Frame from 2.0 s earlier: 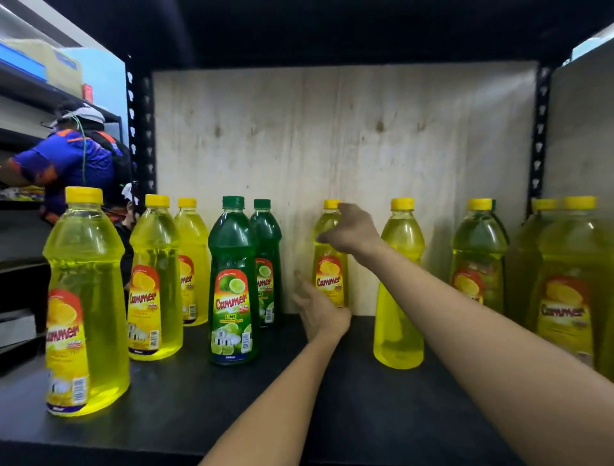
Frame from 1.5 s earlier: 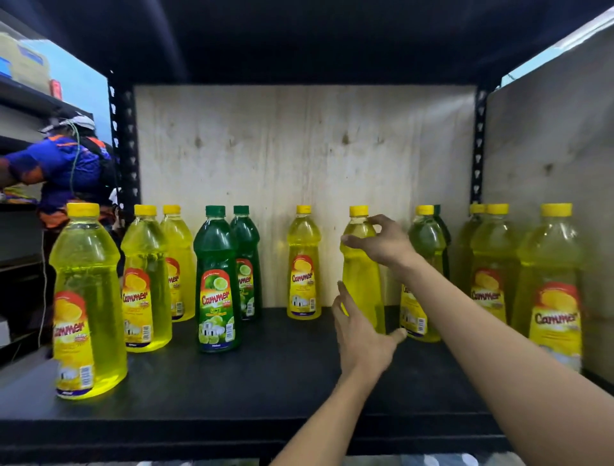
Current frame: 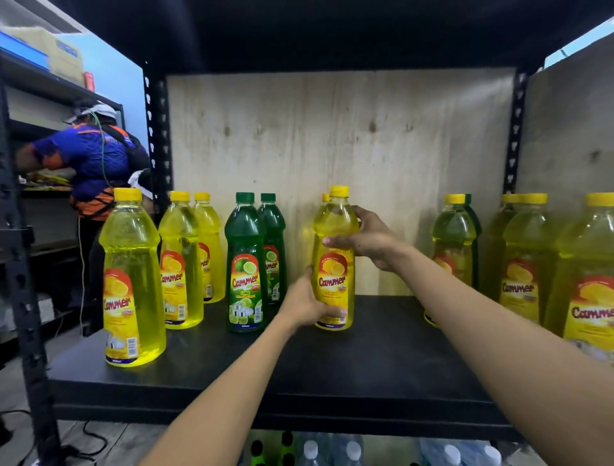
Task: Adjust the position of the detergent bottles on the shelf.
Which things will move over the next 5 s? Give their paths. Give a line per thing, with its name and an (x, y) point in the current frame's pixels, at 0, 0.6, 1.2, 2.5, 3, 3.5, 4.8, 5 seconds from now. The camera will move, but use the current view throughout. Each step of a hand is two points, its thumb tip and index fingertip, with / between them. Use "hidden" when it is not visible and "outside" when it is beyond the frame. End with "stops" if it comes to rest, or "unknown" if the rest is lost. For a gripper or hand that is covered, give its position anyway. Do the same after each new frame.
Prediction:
yellow detergent bottle: (451, 259) (451, 259) (451, 259) (340, 285) stops
green detergent bottle: (474, 245) (474, 245) (474, 245) (474, 245) (466, 259) (461, 257) (229, 278) (229, 280)
left hand: (350, 314)/(325, 273) (347, 315)/(319, 279) (444, 306)/(409, 261) (377, 341)/(300, 286) (473, 295)/(437, 267) (487, 299)/(449, 279) (263, 328)/(198, 311) (258, 343)/(193, 312)
right hand: (323, 243)/(332, 215) (318, 249)/(320, 224) (428, 231)/(469, 199) (339, 277)/(341, 240) (447, 231)/(484, 198) (446, 230)/(468, 206) (209, 256)/(245, 210) (215, 260)/(241, 206)

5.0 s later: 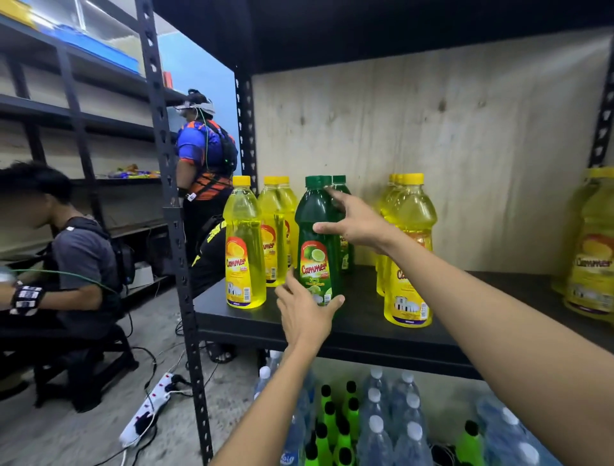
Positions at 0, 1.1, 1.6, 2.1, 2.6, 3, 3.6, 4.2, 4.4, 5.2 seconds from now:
yellow detergent bottle: (597, 250) outside (493, 240) (457, 229) (455, 230) (455, 230) (455, 230) hidden hidden hidden
yellow detergent bottle: (572, 238) (572, 238) (572, 238) (572, 238) (572, 238) (602, 245) (469, 242) stops
yellow detergent bottle: (589, 230) (589, 230) (589, 230) (589, 230) (589, 230) (589, 230) (589, 230) (589, 230) (602, 236) (599, 258)
left hand: (342, 296)/(290, 270) outside (499, 280)/(463, 254) (463, 267)/(431, 243) (599, 295)/(568, 262) outside/(567, 273) (492, 289)/(436, 266) (537, 296)/(532, 257) (599, 298)/(575, 262) outside/(563, 276)
right hand: (313, 230)/(328, 187) outside (482, 225)/(506, 199) (448, 215)/(469, 195) outside (588, 227)/(613, 207) (472, 230)/(472, 204) (559, 202)/(592, 171) (579, 214)/outside (558, 238)/outside

